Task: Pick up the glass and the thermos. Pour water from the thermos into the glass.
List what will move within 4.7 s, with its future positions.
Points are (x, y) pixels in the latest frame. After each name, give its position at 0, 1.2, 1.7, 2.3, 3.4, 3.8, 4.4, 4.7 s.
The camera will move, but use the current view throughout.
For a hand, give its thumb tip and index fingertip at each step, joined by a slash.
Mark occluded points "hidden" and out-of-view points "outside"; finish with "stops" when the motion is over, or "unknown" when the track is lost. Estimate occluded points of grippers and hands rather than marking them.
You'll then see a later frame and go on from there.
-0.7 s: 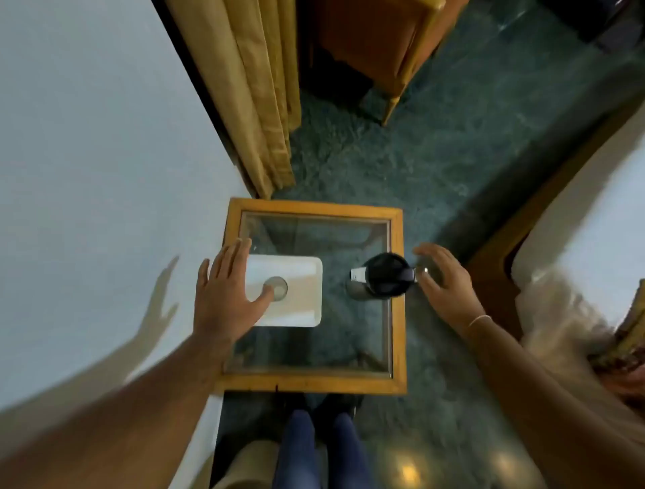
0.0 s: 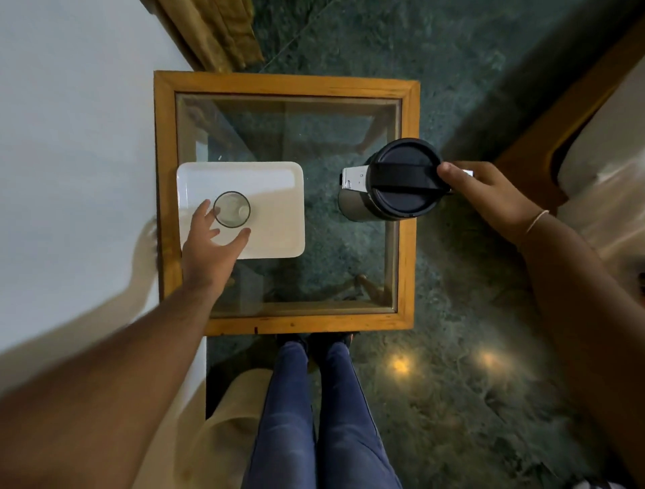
clear drinking glass: (233, 210) (228, 174) hidden hidden hidden hidden hidden hidden
steel thermos with black lid: (393, 184) (421, 157) hidden hidden hidden hidden hidden hidden
left hand: (251, 229)/(212, 199) (266, 180)/(223, 152) unknown
right hand: (436, 164)/(424, 191) (534, 136)/(503, 203) unknown

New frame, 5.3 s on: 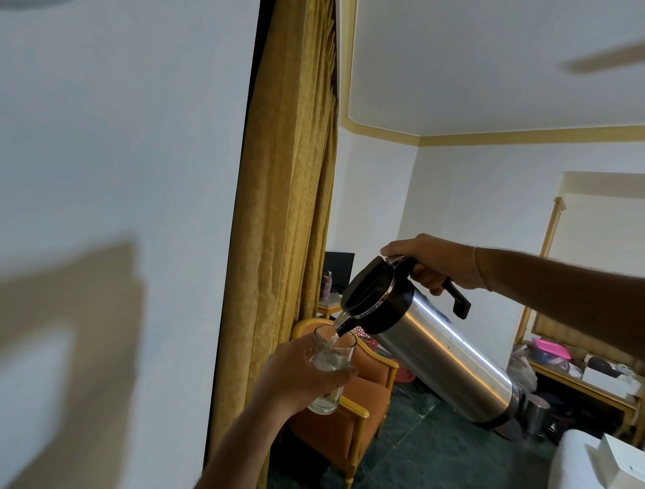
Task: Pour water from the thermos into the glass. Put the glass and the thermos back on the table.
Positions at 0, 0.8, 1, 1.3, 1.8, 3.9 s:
clear drinking glass: (330, 370) (331, 374) (331, 374) (326, 371) (298, 454) hidden
steel thermos with black lid: (428, 344) (434, 356) (427, 362) (415, 374) (387, 457) hidden
left hand: (358, 369)/(345, 354) (359, 374)/(341, 365) (359, 373)/(339, 358) (353, 369)/(330, 352) (324, 458)/(300, 439) unknown
right hand: (382, 251)/(411, 274) (389, 261)/(422, 283) (396, 255)/(437, 283) (428, 258)/(456, 301) (438, 388)/(438, 407) unknown

